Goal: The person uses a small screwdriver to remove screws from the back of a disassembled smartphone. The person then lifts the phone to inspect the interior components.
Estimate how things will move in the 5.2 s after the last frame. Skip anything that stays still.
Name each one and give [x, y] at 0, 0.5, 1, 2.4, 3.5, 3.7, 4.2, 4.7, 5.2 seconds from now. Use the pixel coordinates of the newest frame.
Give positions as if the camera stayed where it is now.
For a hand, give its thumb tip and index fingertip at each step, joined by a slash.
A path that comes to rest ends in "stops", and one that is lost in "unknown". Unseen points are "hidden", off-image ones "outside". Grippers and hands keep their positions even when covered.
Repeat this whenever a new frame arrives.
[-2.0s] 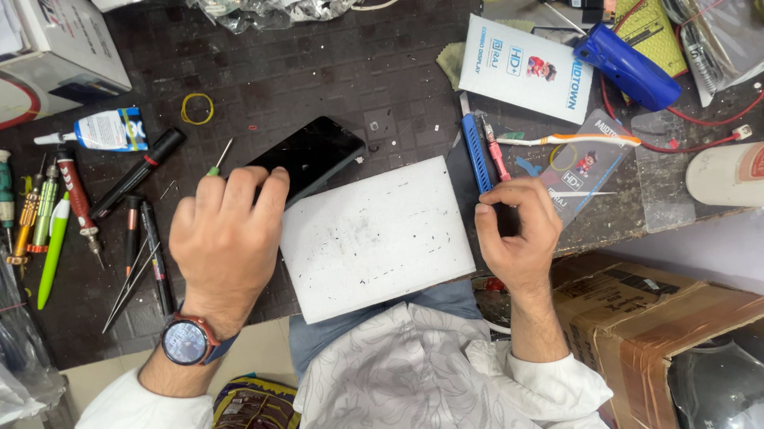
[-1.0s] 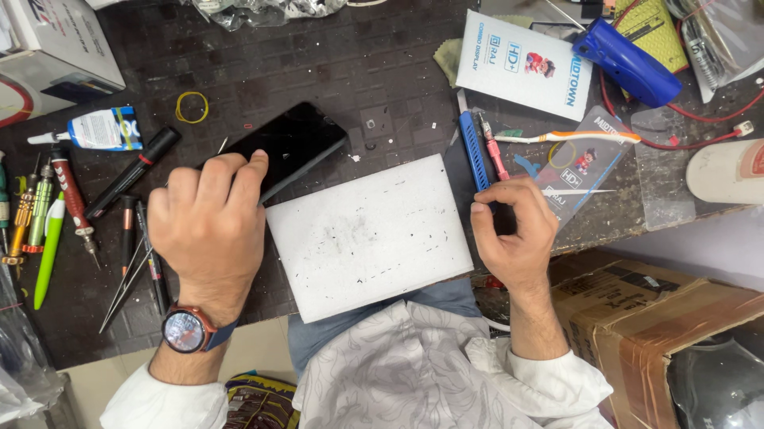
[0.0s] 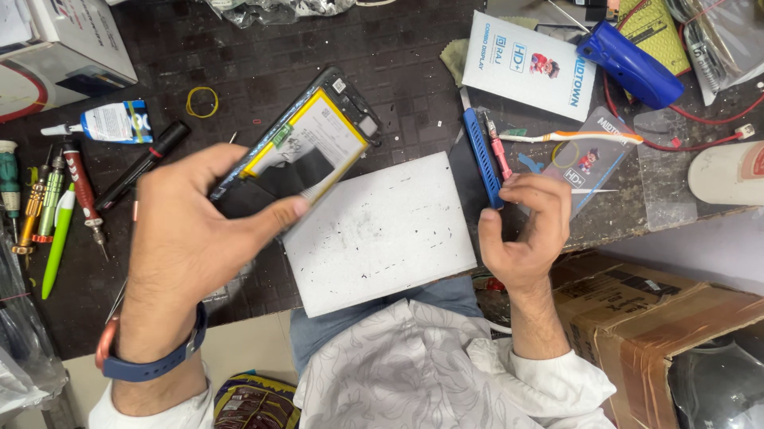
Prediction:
black smartphone with open back: [298, 149] [400, 272] [386, 280] [346, 210] stops
pink precision screwdriver: [497, 147] [497, 147] [497, 147] [497, 147] [462, 246] [436, 267] [440, 266] [431, 275] [416, 278]
left hand: [296, 209]/[271, 174] [372, 282]/[385, 278] [337, 296]/[373, 265] [293, 213]/[374, 191] [302, 211]/[379, 190] [302, 212]/[383, 189] [299, 210]/[381, 184] stops
right hand: [489, 204]/[507, 192] [445, 243]/[467, 234] [433, 253]/[457, 239] [511, 213]/[525, 201] [460, 255]/[511, 221] [426, 276]/[490, 247] [429, 274]/[490, 255] [424, 278]/[475, 273] [414, 285]/[459, 277]

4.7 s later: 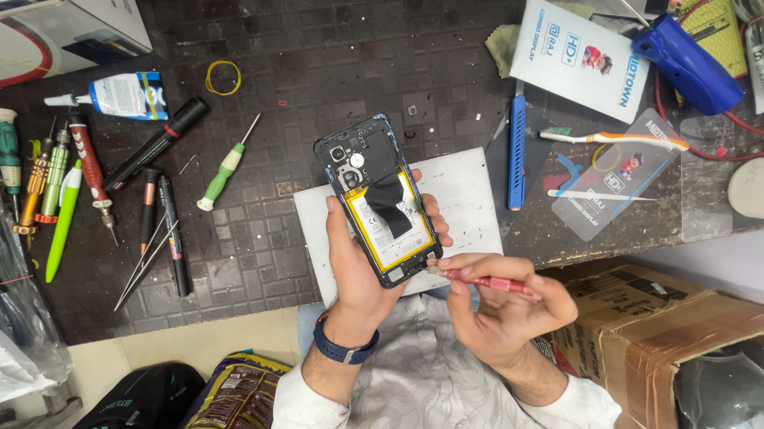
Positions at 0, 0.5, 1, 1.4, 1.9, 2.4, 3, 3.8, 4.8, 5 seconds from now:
pink precision screwdriver: [487, 281] [476, 286] [450, 288] [466, 283] [459, 293] [484, 285] [510, 250] [472, 283] [497, 272] [475, 284]
right hand: [455, 275]/[520, 277] [447, 283]/[508, 282] [465, 303]/[473, 305] [483, 298]/[485, 280] [468, 321]/[471, 304] [488, 298]/[509, 287] [480, 260]/[551, 223] [443, 285]/[493, 273] [499, 274]/[558, 255] [475, 294]/[522, 269]

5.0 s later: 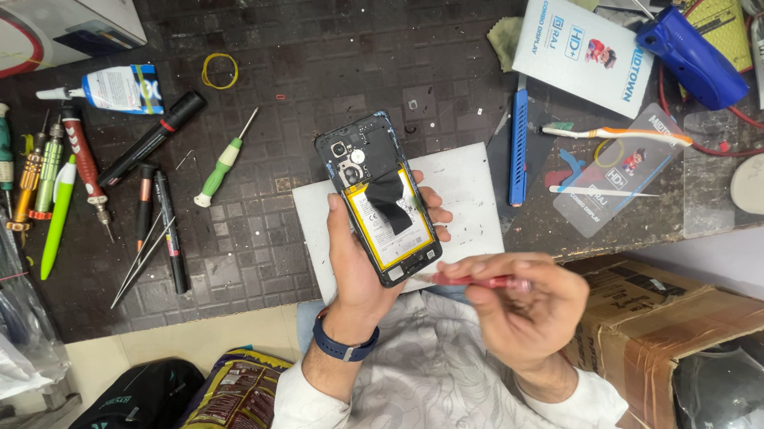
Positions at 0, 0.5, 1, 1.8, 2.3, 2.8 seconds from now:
black smartphone with open back: [378, 199] [379, 197] [380, 196] [380, 197] [399, 201] [422, 223]
pink precision screwdriver: [475, 280] [458, 289] [490, 259] [536, 216] [548, 158] [534, 149]
right hand: [475, 290]/[522, 264] [451, 300]/[496, 278] [436, 318]/[447, 325] [537, 222]/[576, 228] [545, 176]/[561, 182] [494, 198]/[486, 192]

